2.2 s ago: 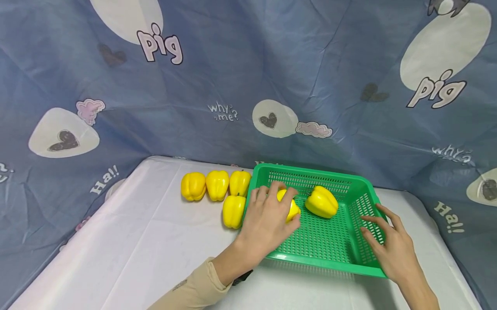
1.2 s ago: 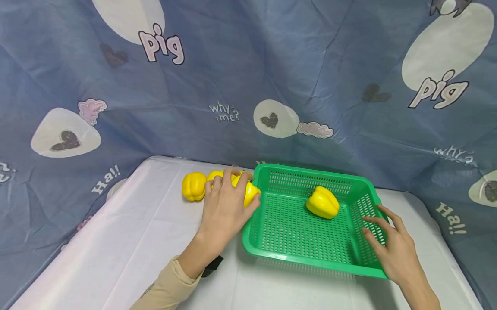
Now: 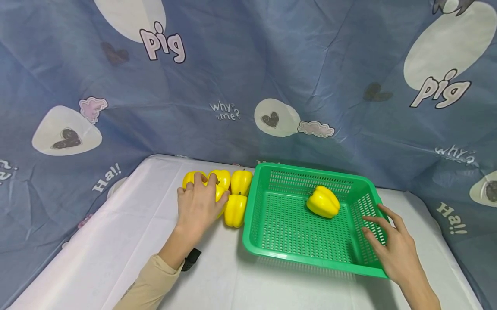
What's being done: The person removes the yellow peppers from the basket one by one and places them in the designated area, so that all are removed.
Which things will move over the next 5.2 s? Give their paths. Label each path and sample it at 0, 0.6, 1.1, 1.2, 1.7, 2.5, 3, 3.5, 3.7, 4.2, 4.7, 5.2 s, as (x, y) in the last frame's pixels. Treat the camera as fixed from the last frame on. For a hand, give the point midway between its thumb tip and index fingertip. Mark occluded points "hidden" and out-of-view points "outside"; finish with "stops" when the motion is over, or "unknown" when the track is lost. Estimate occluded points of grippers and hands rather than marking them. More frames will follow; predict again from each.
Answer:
yellow bell pepper: (214, 196) (213, 206) (213, 213) stops
left hand: (216, 190) (212, 193) (212, 199) (213, 199) (214, 199) (215, 194) (226, 193) (246, 191) (258, 193) (284, 205) (300, 212) (314, 220)

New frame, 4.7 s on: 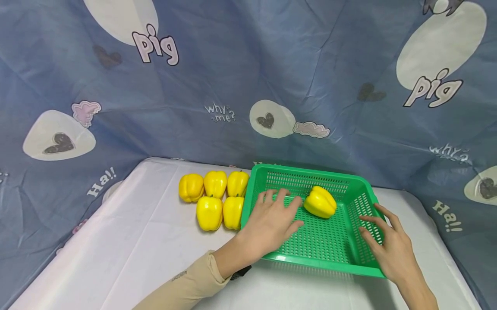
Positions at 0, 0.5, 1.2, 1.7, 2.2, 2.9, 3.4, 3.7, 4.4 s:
left hand: (296, 213) (310, 220) (322, 225) (328, 226) (331, 234) (338, 209) (331, 192) (327, 196) (318, 210)

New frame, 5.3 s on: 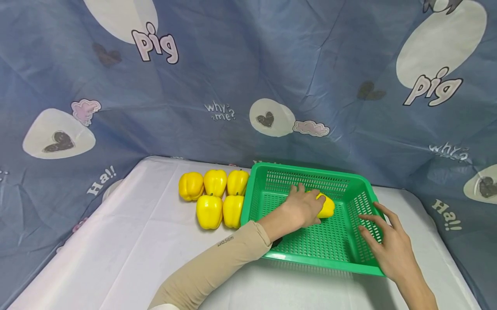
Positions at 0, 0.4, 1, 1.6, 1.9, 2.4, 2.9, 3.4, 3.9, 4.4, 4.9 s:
yellow bell pepper: (322, 205) (322, 214) (322, 224) (320, 231) (318, 235) (316, 231) (319, 225) (320, 221) (317, 220) (306, 213) (292, 207)
left hand: (317, 211) (318, 215) (314, 225) (315, 228) (311, 229) (308, 223) (311, 221) (312, 215) (307, 215) (294, 210) (289, 206)

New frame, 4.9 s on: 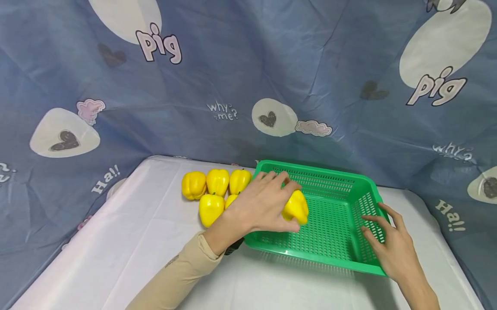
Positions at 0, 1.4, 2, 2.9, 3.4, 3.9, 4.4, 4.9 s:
yellow bell pepper: (294, 207) (251, 187) (234, 187) (188, 199) (183, 207) (183, 212) stops
left hand: (291, 205) (252, 187) (232, 186) (187, 187) (183, 196) (186, 199) (182, 205) (179, 212)

